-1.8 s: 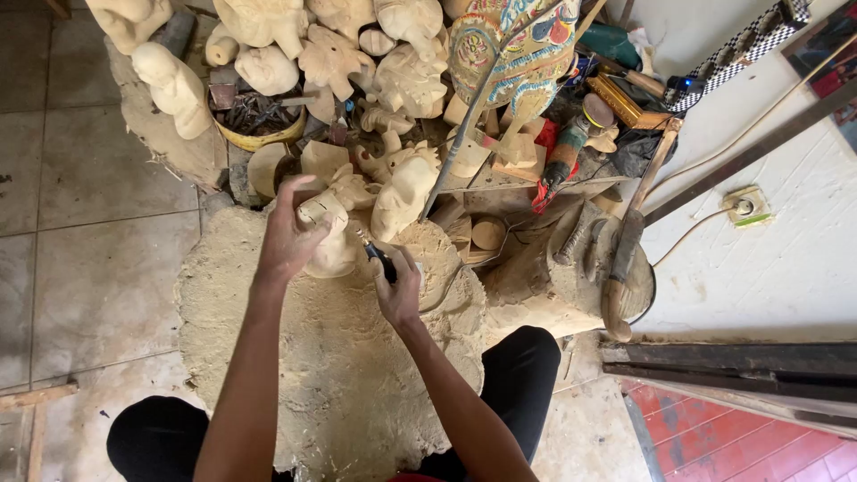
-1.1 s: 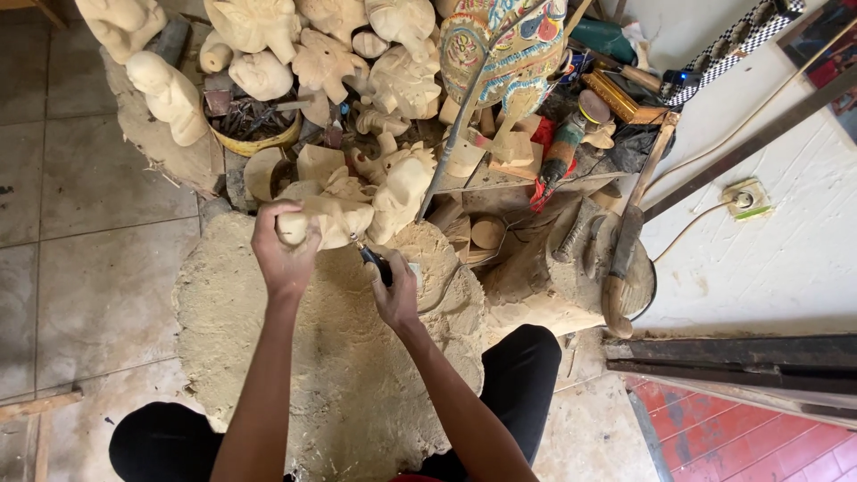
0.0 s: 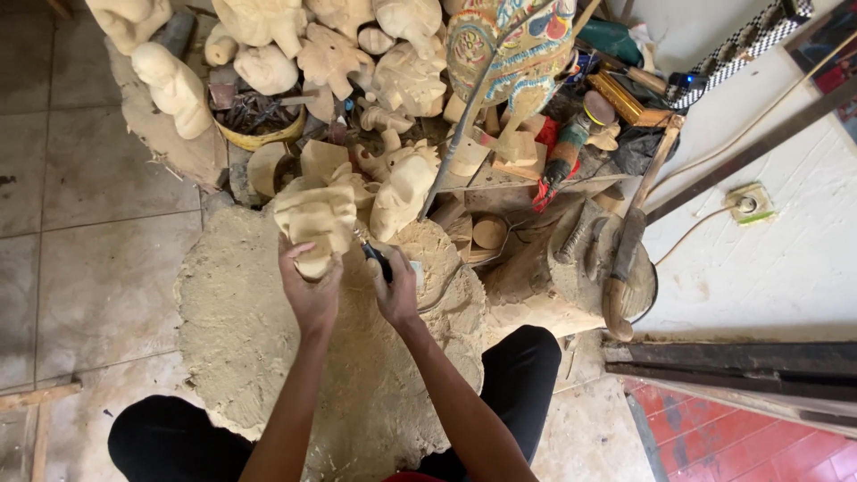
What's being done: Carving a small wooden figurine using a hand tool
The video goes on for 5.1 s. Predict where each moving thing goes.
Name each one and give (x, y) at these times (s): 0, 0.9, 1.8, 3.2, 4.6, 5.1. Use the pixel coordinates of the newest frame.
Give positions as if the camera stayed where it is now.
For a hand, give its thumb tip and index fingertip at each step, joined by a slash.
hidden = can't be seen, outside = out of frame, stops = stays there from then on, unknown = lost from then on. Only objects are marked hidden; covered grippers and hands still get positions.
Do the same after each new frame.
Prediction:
left hand: (343, 258)/(315, 247) (347, 256)/(316, 246) (336, 249)/(304, 242) (323, 259)/(303, 242) (329, 212)/(304, 202) (328, 218)/(303, 207)

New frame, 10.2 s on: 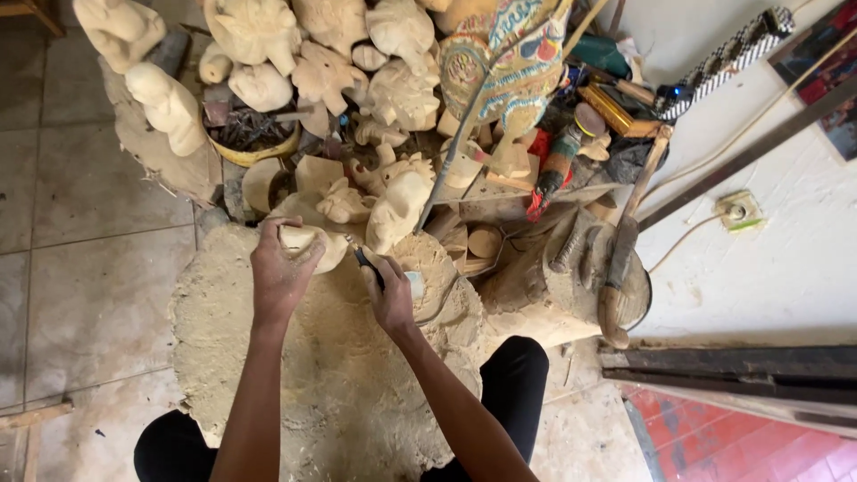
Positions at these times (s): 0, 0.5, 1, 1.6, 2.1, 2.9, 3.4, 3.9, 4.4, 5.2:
pale wooden figurine: (315, 245) (312, 244) (310, 243) (308, 243) (306, 243) (305, 243) (304, 242) (307, 249) (327, 254) (333, 256)
left hand: (322, 238)/(299, 224) (326, 240)/(301, 225) (326, 235)/(300, 223) (307, 234)/(286, 221) (310, 235)/(289, 222) (309, 240)/(286, 222) (327, 250)/(282, 207) (319, 218)/(274, 204) (346, 219)/(308, 215) (351, 219)/(308, 216)
right hand: (364, 267)/(361, 249) (354, 274)/(353, 260) (353, 273)/(350, 261) (363, 265)/(361, 248) (361, 266)/(358, 249) (361, 266)/(358, 248) (360, 264)/(359, 249) (360, 270)/(356, 253) (379, 266)/(371, 248) (369, 274)/(369, 266)

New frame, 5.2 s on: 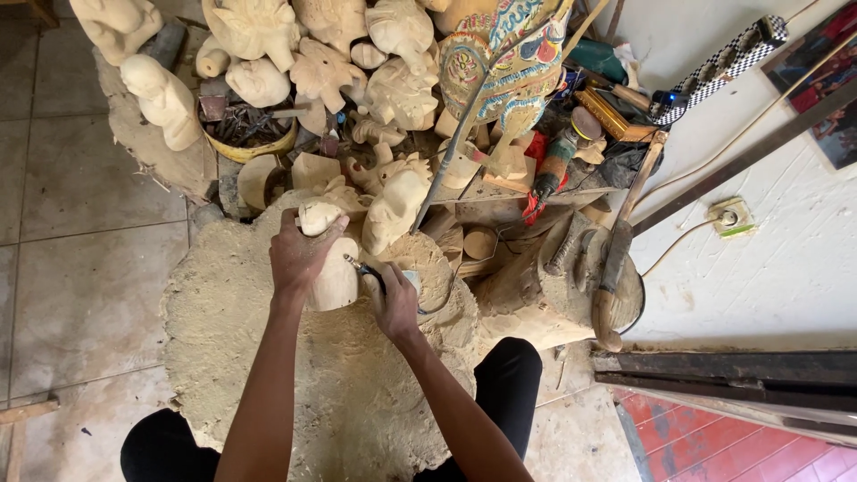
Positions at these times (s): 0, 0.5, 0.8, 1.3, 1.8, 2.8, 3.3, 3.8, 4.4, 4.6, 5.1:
left hand: (348, 219)/(305, 214) (336, 216)/(292, 217) (338, 222)/(288, 219) (330, 213)/(281, 215) (328, 221)/(284, 218) (325, 218)/(282, 217) (326, 217)/(283, 215) (334, 227)/(293, 219) (344, 231)/(303, 219) (341, 228)/(300, 216) (341, 224)/(303, 213)

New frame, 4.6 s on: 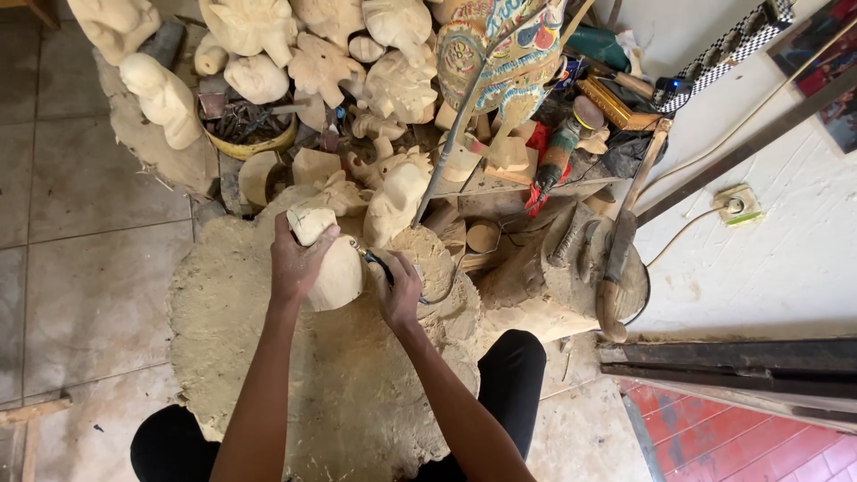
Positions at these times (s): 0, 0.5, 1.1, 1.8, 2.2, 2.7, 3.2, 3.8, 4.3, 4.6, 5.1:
black rotary carving tool: (380, 264) (379, 265) (380, 264) (378, 266) (366, 283) (369, 273) (374, 271) (368, 279) (361, 281) (365, 281) (374, 286)
right hand: (368, 259)/(370, 248) (366, 260)/(368, 252) (369, 262)/(369, 254) (368, 262)/(367, 252) (357, 283)/(360, 271) (362, 273)/(363, 260) (364, 270)/(366, 263) (359, 279)/(363, 271) (348, 285)/(350, 277) (356, 283)/(358, 280) (364, 287)/(363, 279)

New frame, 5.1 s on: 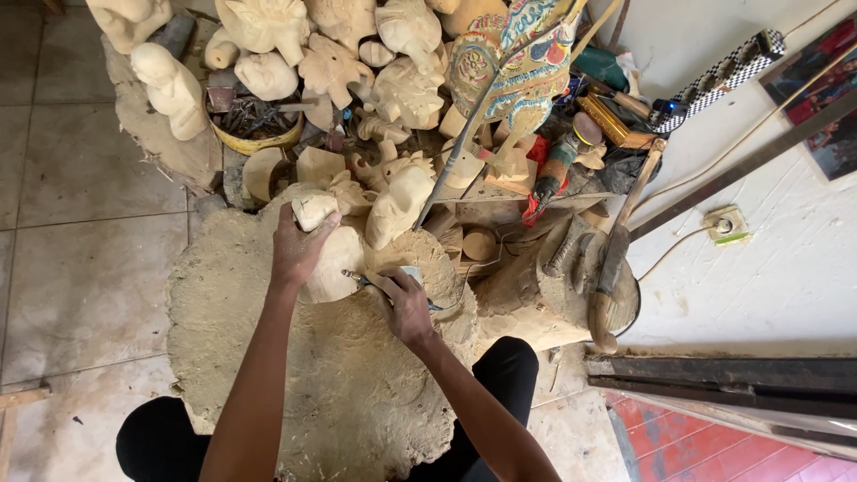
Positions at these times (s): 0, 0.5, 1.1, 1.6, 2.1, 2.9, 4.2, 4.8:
black rotary carving tool: (376, 285) (373, 296) (376, 275) (369, 272) (369, 272) (371, 276) (381, 254) (381, 254)
right hand: (367, 286)/(366, 278) (360, 298)/(358, 291) (365, 277)/(365, 271) (360, 275)/(361, 269) (359, 276)/(358, 268) (355, 280)/(354, 276) (366, 246)/(365, 236) (367, 245)/(367, 235)

